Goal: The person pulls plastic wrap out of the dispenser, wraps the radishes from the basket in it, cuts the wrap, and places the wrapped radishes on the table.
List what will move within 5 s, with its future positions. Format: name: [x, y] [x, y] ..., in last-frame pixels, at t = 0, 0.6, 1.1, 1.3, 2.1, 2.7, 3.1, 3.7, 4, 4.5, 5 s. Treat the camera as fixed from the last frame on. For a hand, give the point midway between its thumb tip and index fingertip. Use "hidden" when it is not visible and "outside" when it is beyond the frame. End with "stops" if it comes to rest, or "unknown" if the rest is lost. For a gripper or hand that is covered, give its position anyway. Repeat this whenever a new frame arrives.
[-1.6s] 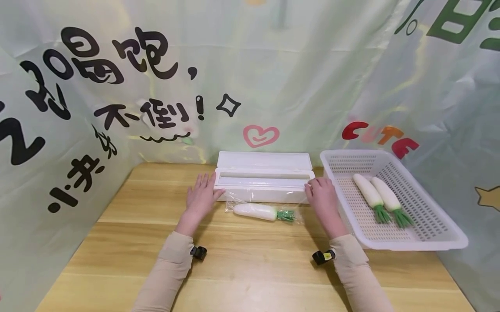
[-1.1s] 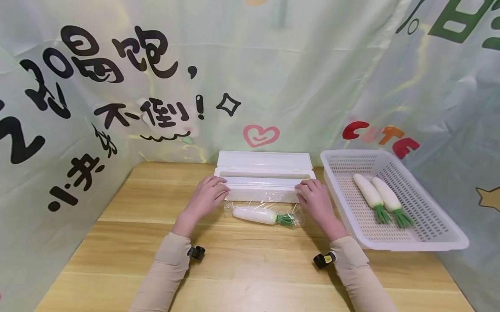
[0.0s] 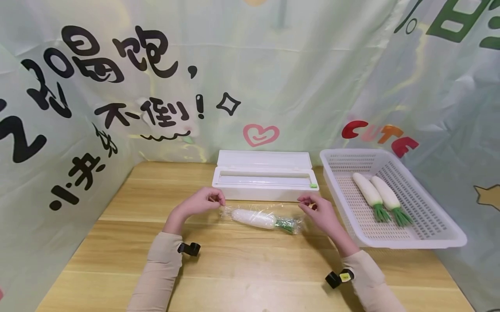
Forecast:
white radish with green leaves: [261, 220] [261, 216] [261, 223] [259, 231] [262, 225] [260, 217] [259, 216] [260, 211] [261, 211] [261, 212] [262, 215]
clear plastic wrap sheet: [262, 214] [263, 207] [263, 222] [262, 232] [264, 229] [262, 222] [262, 217] [262, 212] [263, 212] [263, 213] [264, 216]
left hand: [226, 206] [227, 194] [225, 210] [229, 219] [247, 223] [245, 218] [236, 217] [233, 214] [236, 214] [235, 214] [235, 223]
right hand: [304, 203] [310, 193] [308, 212] [305, 228] [290, 234] [289, 222] [293, 218] [296, 210] [297, 208] [298, 214] [299, 220]

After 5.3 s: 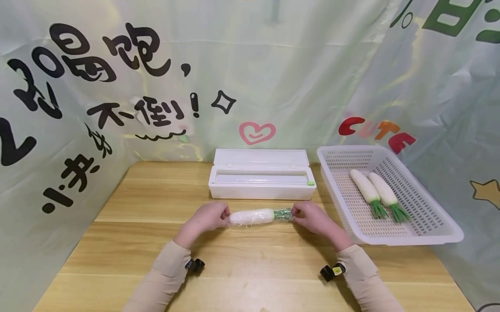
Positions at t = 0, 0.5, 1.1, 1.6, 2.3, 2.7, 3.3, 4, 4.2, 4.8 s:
white radish with green leaves: [259, 217] [258, 216] [257, 215] [257, 223] [256, 222] [252, 222] [220, 218] [179, 212] [167, 208] [154, 201]
clear plastic wrap sheet: [260, 218] [260, 217] [258, 215] [259, 224] [258, 223] [253, 223] [221, 219] [178, 213] [167, 210] [154, 202]
left hand: [233, 223] [230, 220] [227, 218] [228, 221] [228, 228] [223, 225] [195, 222] [155, 212] [143, 207] [130, 198]
right hand: [297, 219] [297, 217] [296, 218] [297, 222] [296, 222] [291, 222] [260, 217] [218, 214] [206, 212] [192, 204]

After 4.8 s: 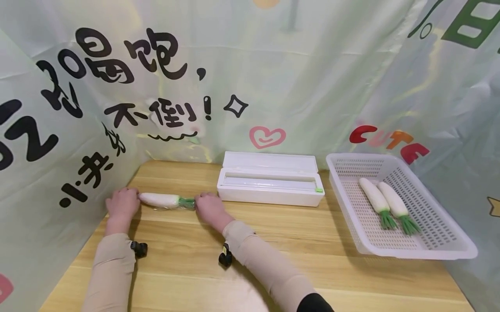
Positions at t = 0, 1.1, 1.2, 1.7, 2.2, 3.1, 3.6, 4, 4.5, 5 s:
clear plastic wrap sheet: [167, 202] [177, 207] [169, 208] stops
clear plastic wrap sheet: hidden hidden hidden hidden hidden hidden [269, 184] [269, 182] [270, 176] [271, 170]
left hand: [140, 196] [148, 190] [151, 190] [183, 191] [224, 199] [241, 179] [239, 183] [238, 180] [237, 169] [236, 155]
right hand: [201, 205] [195, 202] [197, 202] [237, 198] [291, 190] [312, 182] [308, 190] [310, 184] [312, 175] [316, 163]

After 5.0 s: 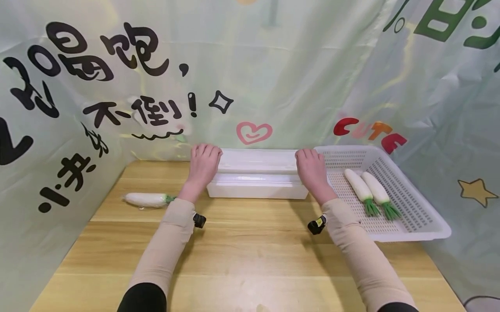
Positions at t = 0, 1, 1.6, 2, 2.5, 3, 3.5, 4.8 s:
clear plastic wrap sheet: [259, 165] [259, 151] [259, 141] [260, 137] [258, 139] [251, 156] [258, 200] [258, 231]
left hand: [223, 152] [220, 127] [218, 106] [218, 96] [216, 98] [214, 124] [209, 197] [221, 280]
right hand: [302, 156] [308, 129] [312, 108] [314, 99] [308, 109] [283, 153] [317, 219] [306, 278]

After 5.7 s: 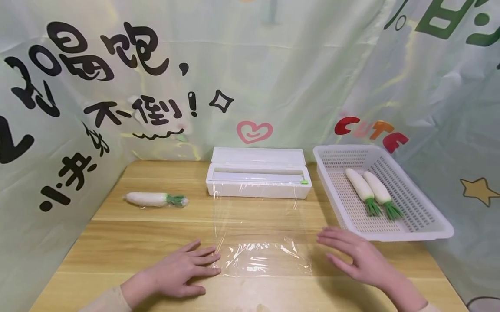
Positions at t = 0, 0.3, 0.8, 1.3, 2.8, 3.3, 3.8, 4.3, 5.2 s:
white radish with green leaves: [362, 189] [362, 189] [362, 189] [362, 189] [359, 181] [355, 169] [350, 159] [337, 164] [278, 212]
right hand: [325, 249] [344, 211] [370, 147] [367, 141] [358, 173] [356, 164] [351, 157] [336, 159] [272, 209]

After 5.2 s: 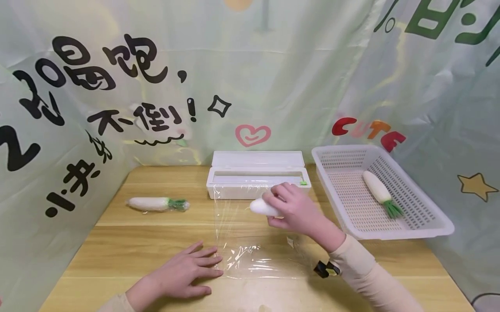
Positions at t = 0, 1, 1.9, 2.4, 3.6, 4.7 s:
white radish with green leaves: [275, 210] [255, 246] [251, 247] [259, 244] stops
clear plastic wrap sheet: [259, 235] [259, 235] [259, 235] [259, 235] [259, 235] [258, 224]
left hand: [221, 284] [222, 284] [222, 284] [222, 281] [222, 280] [225, 241]
right hand: [270, 208] [248, 249] [247, 244] [304, 236] [312, 277] [310, 241]

